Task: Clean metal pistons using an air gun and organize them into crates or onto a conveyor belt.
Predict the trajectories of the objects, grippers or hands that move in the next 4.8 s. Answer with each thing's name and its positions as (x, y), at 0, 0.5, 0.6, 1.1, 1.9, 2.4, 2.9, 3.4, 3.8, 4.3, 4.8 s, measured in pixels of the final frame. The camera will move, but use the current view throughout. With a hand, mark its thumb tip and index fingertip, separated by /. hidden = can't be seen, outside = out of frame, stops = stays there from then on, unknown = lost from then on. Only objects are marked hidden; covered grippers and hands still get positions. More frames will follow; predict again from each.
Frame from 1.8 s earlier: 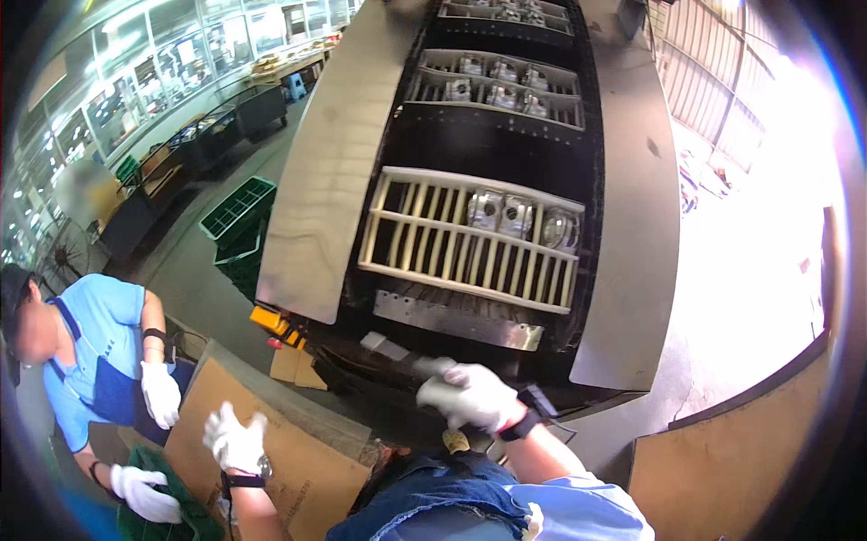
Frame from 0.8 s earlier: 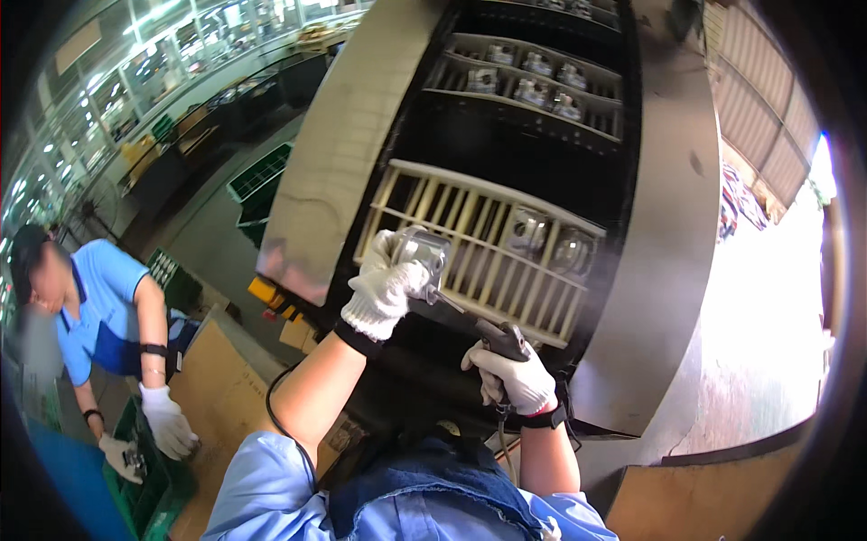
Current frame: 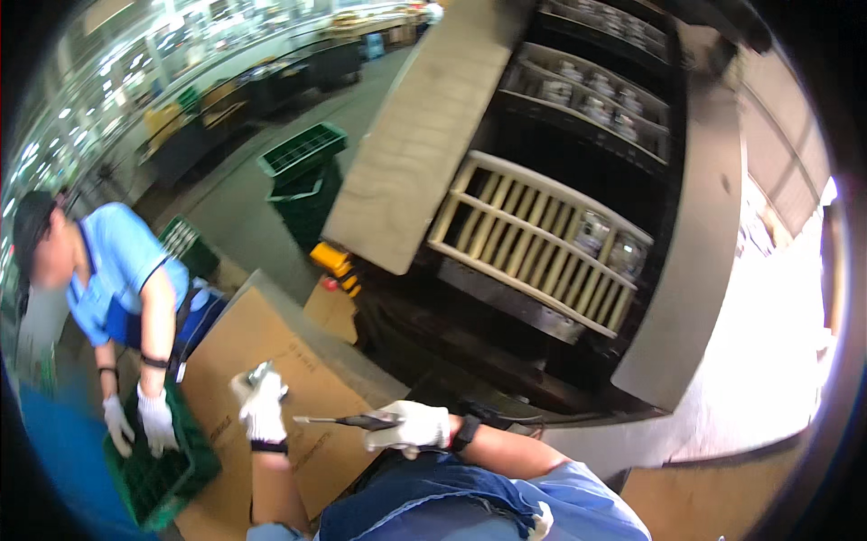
air gun: (373, 421) (614, 335) (645, 345) (642, 357) (458, 350) (421, 374) (661, 379) (665, 366) (596, 315) (472, 348) (374, 397)
metal piston: (591, 234) (591, 234) (591, 234) (596, 224) (322, 326) (272, 393) (295, 379) hidden hidden hidden hidden
metal piston: (626, 256) (626, 256) (626, 256) (626, 256) (626, 256) (626, 256) (626, 256) (619, 253) (530, 245) (346, 322) (279, 384)
left hand: (272, 371)/(253, 372) (340, 300)/(311, 279) (457, 266)/(437, 231) (593, 225)/(584, 212) (299, 322)/(319, 311) (274, 389)/(242, 388) (595, 295)/(570, 250) (623, 250)/(614, 249) (529, 245)/(518, 239) (322, 305)/(332, 302) (301, 376)/(265, 383)
right hand: (367, 444)/(362, 435) (587, 341)/(584, 340) (629, 348)/(624, 352) (624, 359)/(618, 360) (439, 377)/(437, 382) (412, 390)/(418, 389) (644, 382)/(639, 386) (646, 367)/(640, 371) (578, 331)/(568, 342) (464, 374)/(462, 382) (383, 418)/(394, 418)

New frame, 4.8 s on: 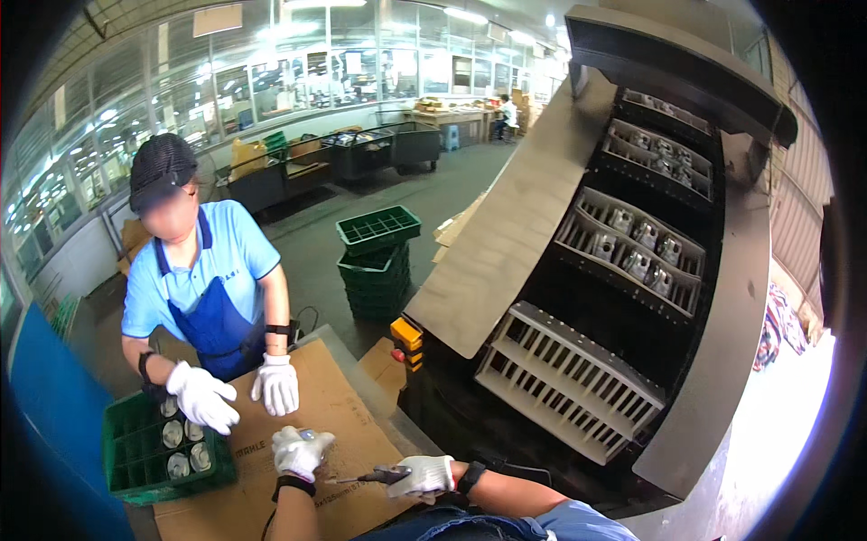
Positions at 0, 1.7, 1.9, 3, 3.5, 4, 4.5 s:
air gun: (387, 475) (709, 309) (724, 312) (518, 401) (437, 445) (603, 389) (705, 376)
metal piston: (601, 246) (603, 237) (637, 243) (418, 348) (346, 409) (372, 387) (417, 347)
left hand: (331, 441)/(296, 435) (585, 229)/(583, 233) (609, 246)/(613, 248) (380, 347)/(401, 350) (349, 430)/(317, 396) (474, 339)/(453, 321) (645, 271)/(621, 269)
right hand: (390, 494)/(399, 496) (698, 317)/(694, 329) (707, 324)/(707, 334) (502, 425)/(501, 429) (430, 469)/(424, 464) (585, 398)/(582, 401) (693, 380)/(689, 386)

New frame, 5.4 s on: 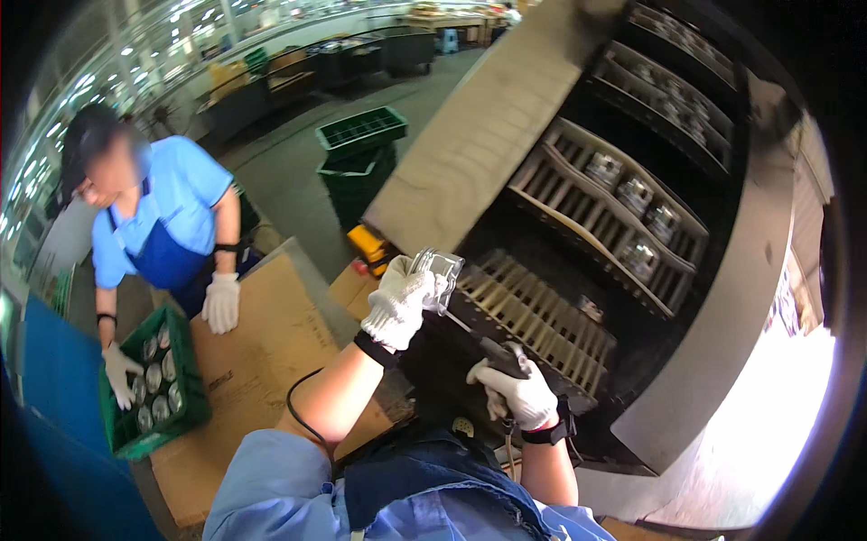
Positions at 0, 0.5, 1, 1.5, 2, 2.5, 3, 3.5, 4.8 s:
air gun: (503, 357) (380, 402) (412, 378) (668, 383) (642, 354) (507, 319) (400, 371) (390, 382) (608, 302)
metal piston: (435, 280) (263, 351) (260, 354) (257, 358) hidden hidden hidden hidden hidden
metal piston: (639, 258) (639, 258) (639, 258) (639, 258) (615, 242) (430, 244) (278, 338) (280, 374) hidden
metal piston: (603, 169) (603, 169) (603, 169) (603, 169) (603, 169) (603, 169) (603, 169) (603, 169) (563, 210)
left hand: (427, 268)/(425, 267) (258, 340)/(264, 338) (287, 326)/(257, 315) (638, 283)/(614, 255) (613, 239)/(605, 237) (429, 234)/(416, 233) (260, 321)/(269, 319) (283, 345)/(251, 331) (545, 206)/(546, 208)
right hand: (482, 371)/(479, 379) (370, 422)/(374, 425) (403, 399)/(401, 396) (649, 382)/(644, 388) (619, 355)/(611, 364) (488, 337)/(483, 347) (388, 388)/(379, 371) (387, 397)/(396, 395) (590, 316)/(586, 326)

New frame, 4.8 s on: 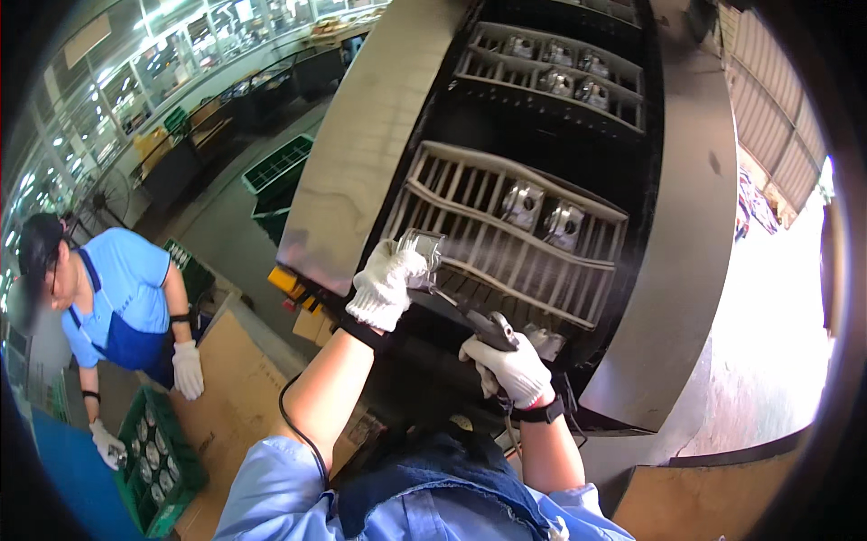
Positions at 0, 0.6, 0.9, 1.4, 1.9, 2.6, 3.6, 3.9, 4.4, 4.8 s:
air gun: (493, 330) (390, 368) (339, 408) (336, 420) (606, 343) (517, 319) (341, 407) (375, 382) (613, 362) (617, 348)
metal piston: (419, 258) (250, 345) (229, 403) (246, 413) (229, 405) hidden hidden hidden hidden hidden
metal piston: (523, 206) (523, 206) (523, 206) (523, 206) (523, 206) (441, 244) (245, 396) (258, 413) hidden hidden
metal piston: (564, 225) (564, 225) (564, 225) (564, 225) (564, 225) (564, 225) (564, 225) (564, 225) (564, 225) (538, 221)
left hand: (413, 249)/(421, 245) (252, 329)/(262, 317) (225, 386)/(237, 381) (275, 411)/(240, 395) (490, 252)/(459, 220) (426, 233)/(430, 234) (244, 388)/(242, 398) (245, 377)/(226, 382) (541, 264)/(513, 241) (534, 218)/(530, 221)
right hand: (473, 350)/(474, 358) (373, 398)/(382, 404) (334, 428)/(342, 434) (334, 437)/(346, 439) (580, 347)/(577, 353) (492, 336)/(488, 346) (337, 423)/(340, 424) (368, 401)/(369, 393) (593, 365)/(586, 368) (592, 349)/(583, 353)

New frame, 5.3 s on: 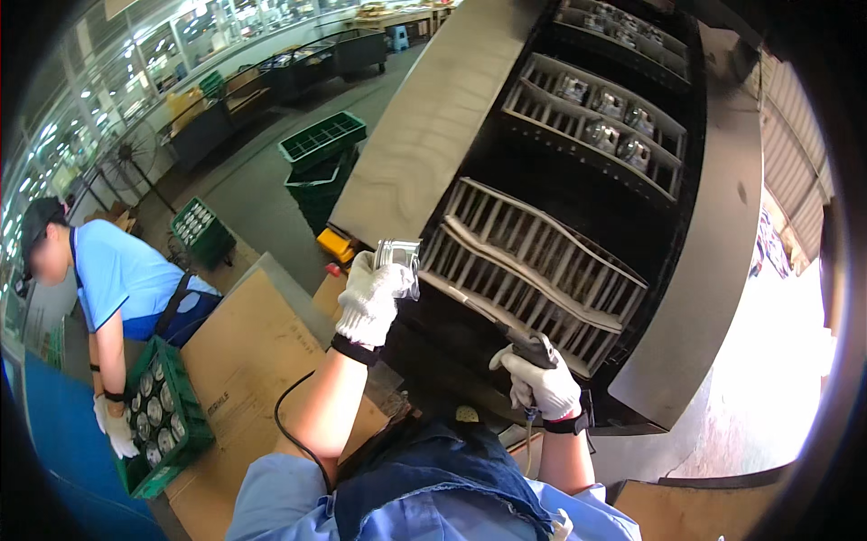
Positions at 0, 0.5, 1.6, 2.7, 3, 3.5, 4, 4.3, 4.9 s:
air gun: (530, 349) (439, 336) (391, 365) (681, 141) (699, 164) (694, 201) (690, 208) (602, 246) (454, 296)
metal piston: (397, 268) (328, 297) (274, 342) hidden hidden hidden hidden hidden hidden
metal piston: (601, 137) (601, 137) (601, 137) (601, 137) (601, 137) (597, 142) (581, 125) (541, 140) (313, 243)
left hand: (397, 265)/(390, 258) (322, 286)/(334, 276) (300, 342)/(285, 325) (279, 276)/(278, 279) (445, 184)/(434, 171) (590, 146)/(563, 140) (560, 139)/(556, 130) (508, 166)/(509, 150) (308, 252)/(323, 242)
right hand: (497, 358)/(490, 360) (416, 356)/(415, 364) (387, 382)/(390, 385) (648, 154)/(651, 164) (684, 175)/(686, 189) (684, 208)/(680, 223) (677, 218)/(672, 228) (581, 257)/(579, 258) (438, 324)/(440, 328)

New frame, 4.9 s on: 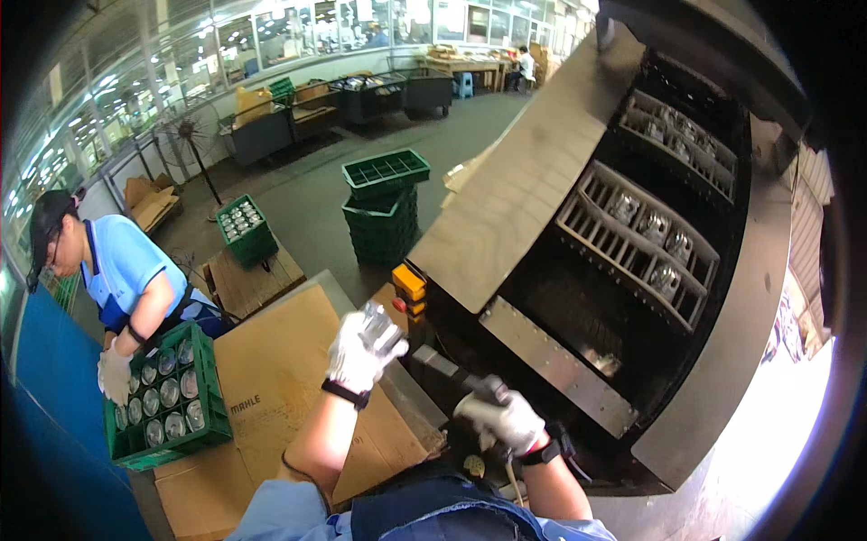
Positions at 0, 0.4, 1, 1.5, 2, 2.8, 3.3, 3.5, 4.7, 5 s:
air gun: (484, 388) (390, 419) (678, 377) (680, 384) (621, 355) (459, 376) (430, 392) (425, 411) (687, 390) (679, 382)
metal piston: (378, 329) (296, 379) (374, 382) hidden hidden hidden hidden hidden hidden hidden
metal piston: (664, 281) (664, 281) (664, 281) (656, 280) (584, 278) (380, 330) (294, 365) (307, 375) hidden hidden
metal piston: (623, 207) (623, 207) (623, 207) (623, 207) (623, 207) (623, 207) (623, 207) (622, 209) (614, 221) (604, 222)
left hand: (362, 318)/(377, 311) (309, 377)/(288, 377) (580, 298)/(567, 282) (655, 286)/(641, 281) (571, 283)/(568, 276) (379, 334)/(373, 323) (291, 363)/(292, 352) (330, 376)/(300, 364) (611, 227)/(585, 218) (597, 223)/(585, 222)
right hand: (465, 409)/(465, 411) (381, 443)/(384, 443) (660, 376)/(654, 379) (665, 384)/(659, 386) (602, 366)/(593, 373) (436, 396)/(434, 389) (417, 419)/(415, 419) (420, 425)/(420, 425) (673, 391)/(667, 395) (662, 385)/(658, 389)

